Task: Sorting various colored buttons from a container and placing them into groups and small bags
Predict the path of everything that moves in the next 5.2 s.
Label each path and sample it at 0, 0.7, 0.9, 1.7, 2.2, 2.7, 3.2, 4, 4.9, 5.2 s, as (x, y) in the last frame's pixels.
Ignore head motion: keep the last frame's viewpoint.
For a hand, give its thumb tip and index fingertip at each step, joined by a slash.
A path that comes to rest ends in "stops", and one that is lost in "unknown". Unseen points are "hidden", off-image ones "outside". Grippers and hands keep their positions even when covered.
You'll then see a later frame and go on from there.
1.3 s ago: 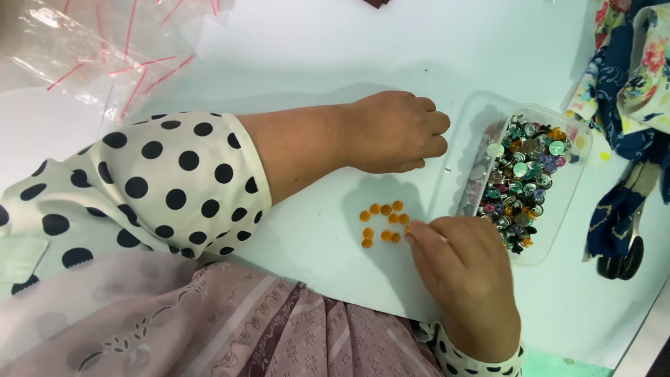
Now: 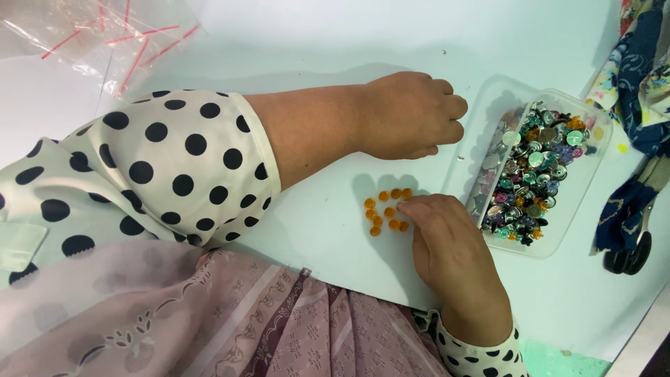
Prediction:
small zip bag of green buttons: hidden hidden hidden hidden hidden hidden hidden hidden (378, 159) (432, 144)
left hand: (432, 147)/(438, 132) (432, 146)/(437, 128) (427, 139)/(429, 122) (424, 131)/(421, 116) (429, 141)/(430, 118) (426, 152)/(450, 123) (186, 212)/(177, 172) (96, 179)/(88, 150) (347, 188)/(371, 136) (401, 160)/(427, 126)
right hand: (420, 218)/(402, 208) (427, 210)/(404, 197) (419, 208)/(406, 206) (522, 252)/(546, 250) (430, 220)/(444, 194) (428, 186)/(449, 151) (300, 228)/(298, 207) outside (320, 243)/(317, 240) (479, 200)/(504, 170)

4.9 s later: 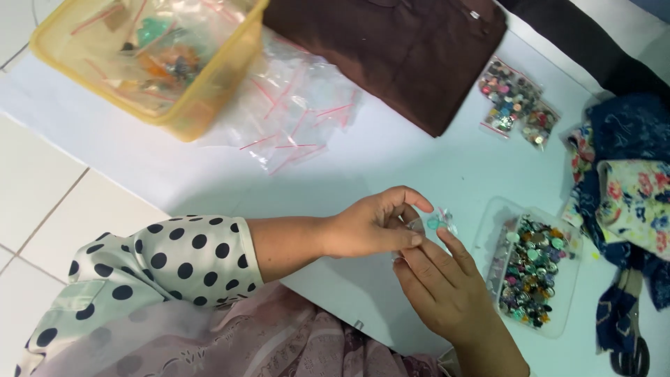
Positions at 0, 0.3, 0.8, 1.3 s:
small zip bag of green buttons: (438, 222) (461, 225) (449, 242) (552, 255)
left hand: (416, 239)/(430, 212) (441, 234)/(458, 214) (442, 241)/(465, 225) (543, 245)/(545, 239)
right hand: (402, 267)/(398, 267) (494, 260)/(506, 241) (457, 254)/(475, 239) (566, 261)/(567, 262)

